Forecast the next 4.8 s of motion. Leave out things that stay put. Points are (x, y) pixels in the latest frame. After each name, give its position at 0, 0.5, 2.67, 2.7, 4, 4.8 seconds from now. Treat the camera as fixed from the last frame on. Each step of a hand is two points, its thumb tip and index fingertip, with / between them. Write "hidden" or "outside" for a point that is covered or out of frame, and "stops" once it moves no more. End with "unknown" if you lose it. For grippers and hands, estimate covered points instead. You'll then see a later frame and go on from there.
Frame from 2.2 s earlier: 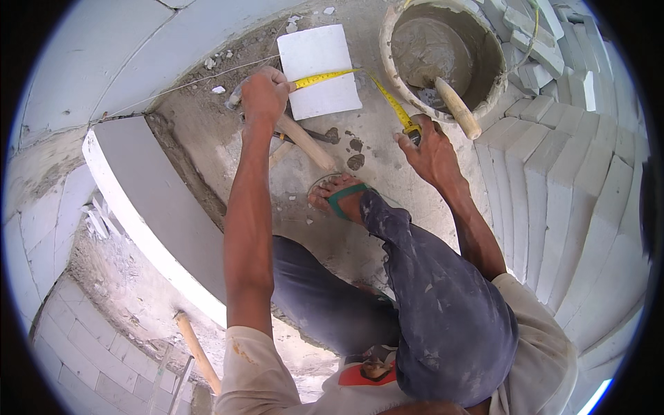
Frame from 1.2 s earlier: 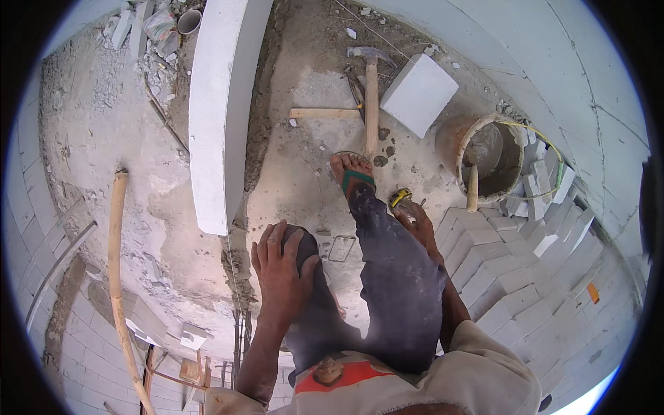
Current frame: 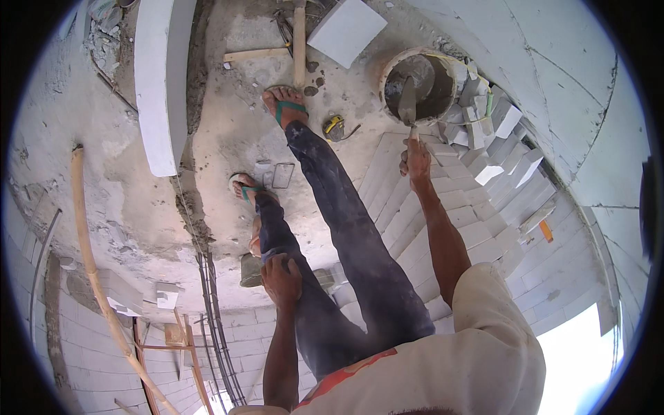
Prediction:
trowel with wooden handle: (409, 112) (412, 144) (425, 325) (425, 323) (365, 201) (324, 122)
long white concrete block: hidden hidden (435, 307) (435, 306) (246, 339) (257, 234)
left hand: (292, 261)/(284, 255) (282, 259)/(274, 252) (498, 282)/(476, 255) (497, 284)/(475, 257) (255, 414)/(212, 406) (259, 313)/(228, 312)
right hand: (412, 138)/(405, 145) (404, 179)/(406, 180) (415, 321)/(410, 320) (415, 320)/(410, 317) (337, 206)/(328, 194) (306, 134)/(306, 131)

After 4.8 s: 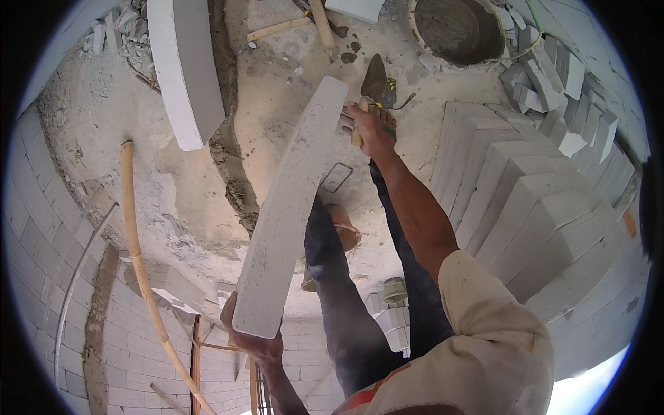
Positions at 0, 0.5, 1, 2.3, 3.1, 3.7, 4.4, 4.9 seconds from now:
trowel with wooden handle: (372, 88) (467, 56) (447, 37) (319, 157) (326, 273) (453, 28) (443, 47) (332, 111)
long white concrete block: (287, 207) (324, 194) (307, 177) (263, 219) (247, 211) (275, 189) (275, 186) (260, 206)
left hand: (279, 307)/(239, 297) (314, 283)/(257, 267) (294, 281)/(227, 261) (276, 272)/(205, 262) (266, 279)/(199, 257) (270, 280)/(200, 267) (272, 279)/(203, 265) (256, 288)/(208, 275)
right hand: (354, 103)/(356, 103) (458, 68)/(467, 72) (438, 44)/(445, 47) (361, 204)/(372, 191) (363, 284)/(370, 271) (451, 40)/(455, 38) (443, 78)/(443, 77) (364, 136)/(367, 121)

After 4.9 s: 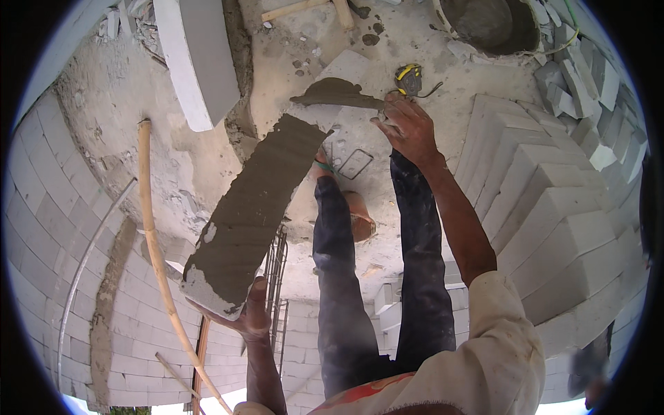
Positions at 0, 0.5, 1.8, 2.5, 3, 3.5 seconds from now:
trowel with wooden handle: (344, 96) (370, 70) (406, 91) (475, 24) (451, 24) (292, 113)
long white concrete block: (259, 197) (256, 186) (267, 174) (308, 178) (287, 243) (269, 261)
left hand: (250, 281)/(203, 265) (238, 287)/(209, 272) (247, 282)/(206, 265) (318, 299)/(257, 280) (299, 326)/(254, 312) (294, 316)/(260, 310)
right hand: (379, 124)/(382, 108) (400, 100)/(397, 82) (429, 137)/(436, 119) (466, 40)/(475, 52) (456, 58)/(468, 55) (313, 132)/(324, 121)

